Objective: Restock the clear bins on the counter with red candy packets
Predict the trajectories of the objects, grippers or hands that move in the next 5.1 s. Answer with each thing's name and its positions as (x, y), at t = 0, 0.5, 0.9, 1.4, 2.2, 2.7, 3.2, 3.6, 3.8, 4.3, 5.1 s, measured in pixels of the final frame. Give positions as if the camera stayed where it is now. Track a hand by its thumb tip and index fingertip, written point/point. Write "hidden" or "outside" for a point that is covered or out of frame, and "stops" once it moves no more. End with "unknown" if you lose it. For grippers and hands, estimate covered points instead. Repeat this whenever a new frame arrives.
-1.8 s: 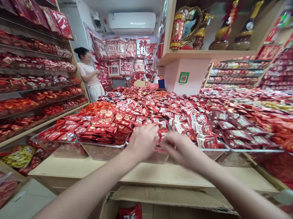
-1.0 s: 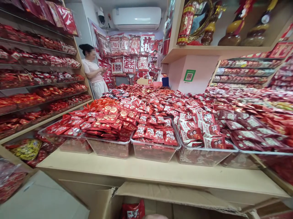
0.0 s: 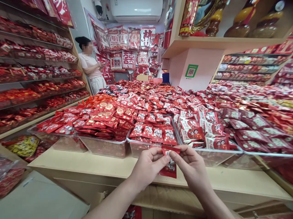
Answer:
red candy packet: (169, 162) (165, 162) (165, 138) hidden hidden hidden hidden hidden hidden hidden hidden
red candy packet: hidden hidden hidden hidden hidden hidden outside (170, 176) (172, 177) (177, 170) (172, 172)
left hand: (172, 156)/(175, 153) (165, 149)/(165, 152) (157, 145)/(161, 149) (168, 158)/(171, 161) outside unknown
right hand: (173, 154)/(175, 152) (164, 170)/(167, 156) (176, 149)/(171, 145) (170, 118)/(170, 121) (190, 210)/outside unknown

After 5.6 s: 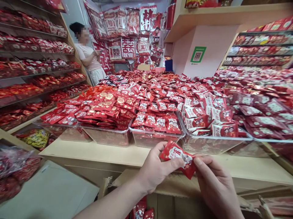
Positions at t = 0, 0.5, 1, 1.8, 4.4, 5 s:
red candy packet: (179, 159) (176, 162) (173, 159) hidden hidden hidden
red candy packet: hidden hidden hidden hidden outside (178, 155)
left hand: (184, 159)/(178, 148) (186, 168)/(175, 145) (177, 153)/(168, 143) (152, 114)/(157, 106) (185, 190)/(194, 179) (178, 142)/(180, 145)
right hand: (195, 163)/(193, 163) (187, 165)/(184, 161) (182, 175)/(178, 165) (166, 123)/(165, 126) (202, 216)/(202, 218) (189, 149)/(190, 156)

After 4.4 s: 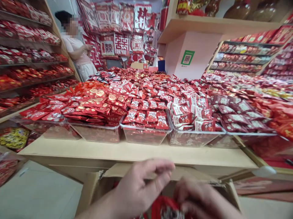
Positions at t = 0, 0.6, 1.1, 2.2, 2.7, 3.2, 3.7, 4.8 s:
red candy packet: (167, 209) (165, 148) (164, 142) (157, 144) (159, 146) (156, 149) (156, 144) hidden
left hand: (168, 175)/(175, 166) (165, 136)/(167, 140) (161, 140)/(159, 133) (161, 142)/(156, 129) (162, 141)/(159, 131) (158, 139)/(155, 130) (157, 138)/(153, 127) (144, 101)/(143, 98)
right hand: (181, 196)/(181, 199) (174, 143)/(175, 149) (172, 146)/(174, 155) (198, 102)/(193, 98) (166, 141)/(167, 150) (161, 143)/(165, 148) (159, 143)/(163, 137) (143, 107)/(146, 103)

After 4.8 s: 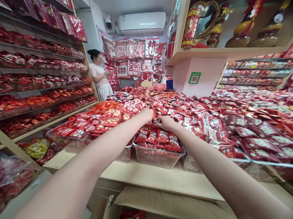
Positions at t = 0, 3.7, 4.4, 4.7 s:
left hand: (155, 119)/(155, 116) (173, 157)/(181, 158) (191, 180)/(188, 172) (191, 177)/(188, 170)

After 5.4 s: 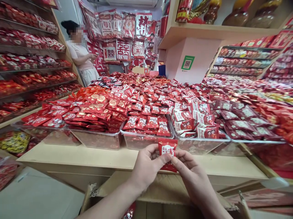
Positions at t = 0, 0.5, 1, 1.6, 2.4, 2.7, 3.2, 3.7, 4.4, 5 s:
red candy packet: (168, 155) (156, 161) (158, 164) (160, 156) (163, 156) (165, 160) (164, 160) (164, 160) (165, 159) (139, 115)
left hand: (172, 155)/(170, 148) (164, 146)/(163, 149) (162, 146)/(162, 146) (167, 152)/(164, 149) (169, 152)/(167, 147) (170, 153)/(168, 146) (170, 154)/(166, 145) (169, 153)/(164, 144) (170, 157)/(166, 142) (140, 117)/(141, 113)
right hand: (173, 158)/(172, 154) (163, 166)/(169, 177) (166, 171)/(169, 183) (167, 167)/(174, 180) (168, 166)/(174, 181) (170, 169)/(174, 183) (168, 171)/(174, 185) (168, 171)/(173, 185) (168, 170)/(172, 183) (151, 130)/(150, 128)

